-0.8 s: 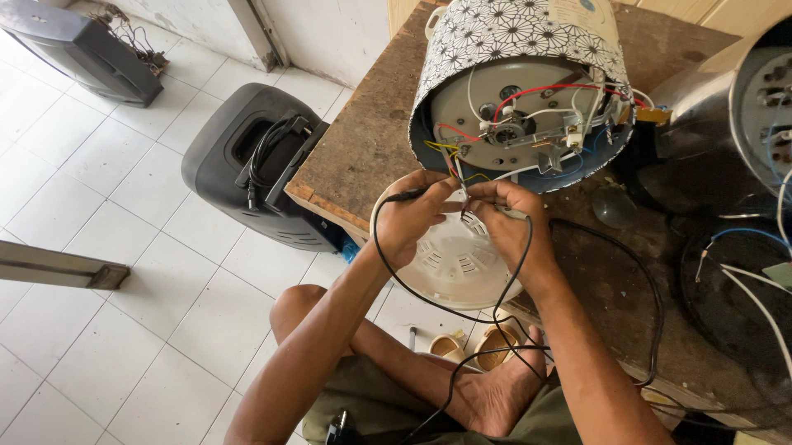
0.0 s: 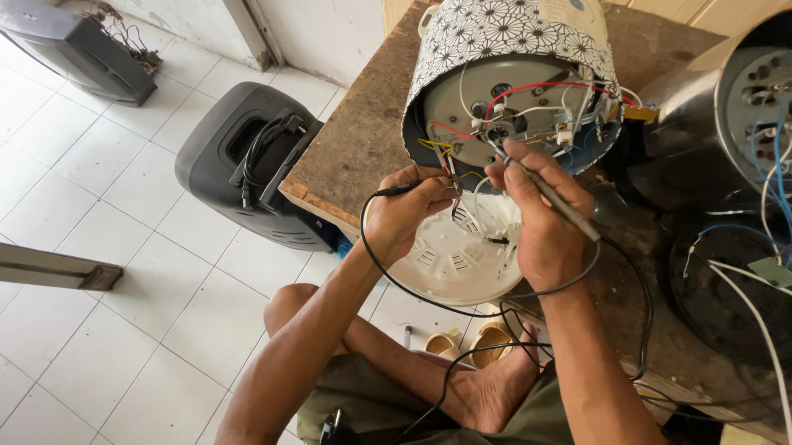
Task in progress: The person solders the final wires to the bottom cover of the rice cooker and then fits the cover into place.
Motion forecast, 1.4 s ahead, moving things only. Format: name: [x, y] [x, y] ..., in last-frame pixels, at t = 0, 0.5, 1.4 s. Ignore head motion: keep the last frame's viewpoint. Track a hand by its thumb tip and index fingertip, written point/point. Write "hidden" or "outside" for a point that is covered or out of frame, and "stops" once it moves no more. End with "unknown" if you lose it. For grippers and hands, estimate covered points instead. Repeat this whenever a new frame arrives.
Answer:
grey test probe: [552, 197] [540, 169] [537, 195]
right hand: [514, 178]/[512, 155] [495, 152]/[494, 136] [493, 184]/[490, 167]

